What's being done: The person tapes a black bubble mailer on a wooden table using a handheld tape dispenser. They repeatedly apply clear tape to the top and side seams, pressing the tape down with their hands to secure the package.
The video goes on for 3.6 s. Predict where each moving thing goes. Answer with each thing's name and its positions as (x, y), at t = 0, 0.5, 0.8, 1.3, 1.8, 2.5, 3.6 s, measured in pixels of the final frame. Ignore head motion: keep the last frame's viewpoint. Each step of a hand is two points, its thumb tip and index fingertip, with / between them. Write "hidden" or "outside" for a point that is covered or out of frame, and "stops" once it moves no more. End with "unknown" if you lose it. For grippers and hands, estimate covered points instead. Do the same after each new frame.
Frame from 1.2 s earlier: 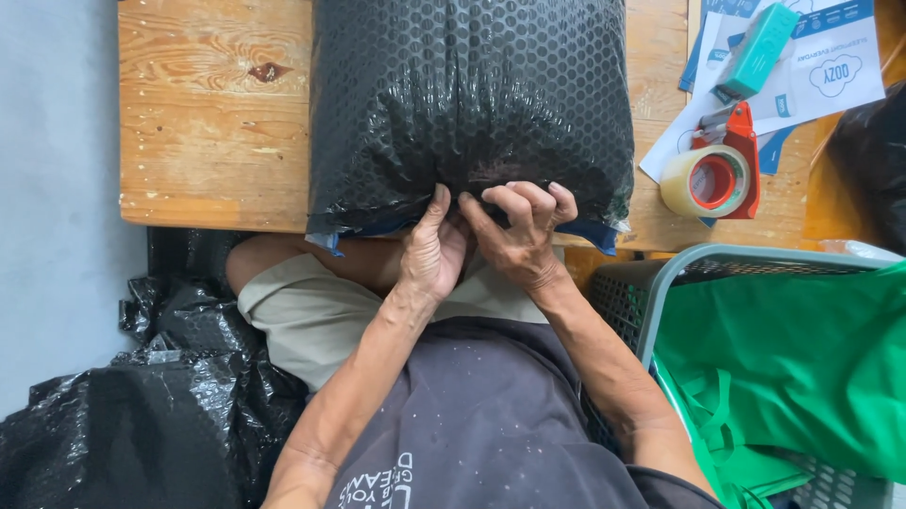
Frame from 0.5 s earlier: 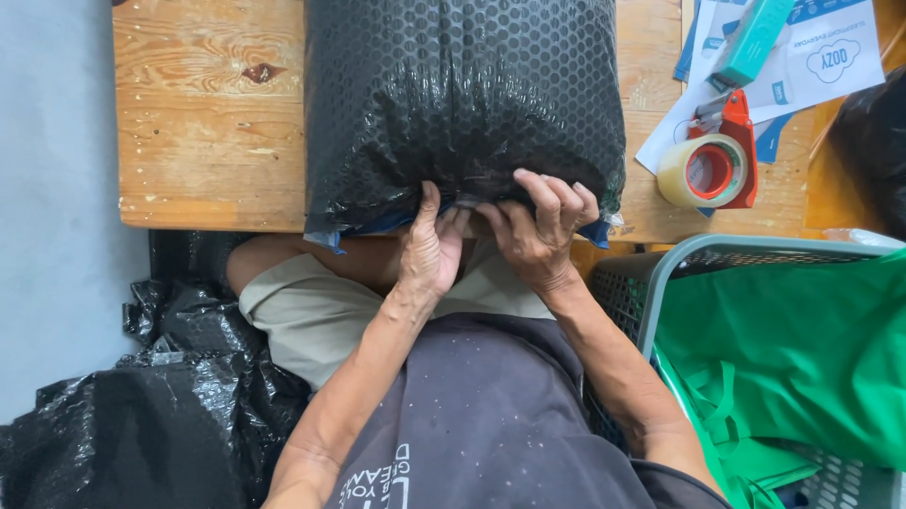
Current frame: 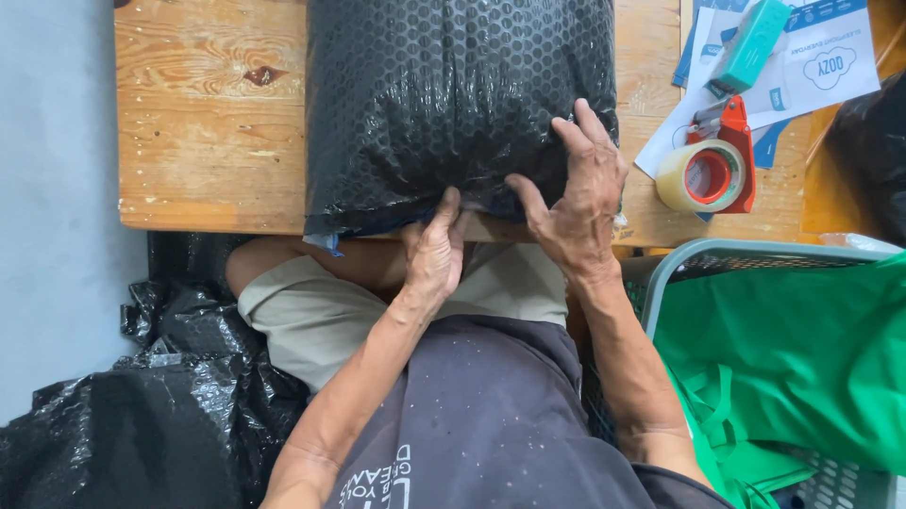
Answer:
black bubble mailer package: (462, 91) (457, 94) (459, 96) (454, 97) (452, 96) (442, 90) (392, 104)
left hand: (455, 194)/(441, 181) (446, 199)/(439, 185) (447, 192)/(454, 184) (442, 194)/(437, 190) (435, 193)/(426, 188) (424, 193)/(433, 178) (258, 202)/(279, 235)
right hand: (513, 171)/(559, 123) (461, 205)/(554, 112) (464, 201)/(554, 115) (457, 195)/(547, 120) (489, 205)/(560, 117) (523, 161)/(589, 96) outside

